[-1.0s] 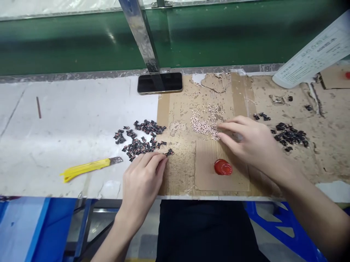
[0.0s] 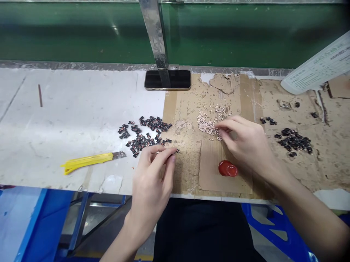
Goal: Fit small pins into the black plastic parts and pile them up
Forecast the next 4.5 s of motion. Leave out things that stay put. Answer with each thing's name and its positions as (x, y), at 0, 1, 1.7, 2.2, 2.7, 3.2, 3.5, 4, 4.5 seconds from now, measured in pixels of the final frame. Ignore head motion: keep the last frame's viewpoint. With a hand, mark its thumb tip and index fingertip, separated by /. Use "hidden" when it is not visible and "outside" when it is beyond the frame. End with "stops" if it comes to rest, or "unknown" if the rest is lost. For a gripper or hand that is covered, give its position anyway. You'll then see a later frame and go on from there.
small black plastic part: (177, 151) hidden hidden hidden (222, 175) (235, 184) (236, 187) (245, 188) (287, 160)
tiny copper pin: hidden hidden (248, 192) (238, 175) (243, 177) (242, 185) (240, 188) hidden hidden
left hand: (169, 157)/(176, 151) (246, 166)/(257, 167) (247, 194)/(248, 197) (215, 182)/(224, 176) (219, 178)/(222, 172) (238, 186)/(233, 177) (235, 189)/(234, 179) (257, 198)/(227, 183) (181, 153)/(186, 146)
right hand: (222, 130)/(215, 130) (247, 163)/(255, 145) (247, 194)/(249, 197) (242, 176)/(242, 175) (243, 178)/(243, 178) (242, 185)/(243, 187) (242, 187)/(242, 189) (248, 191)/(245, 184) (289, 165)/(296, 158)

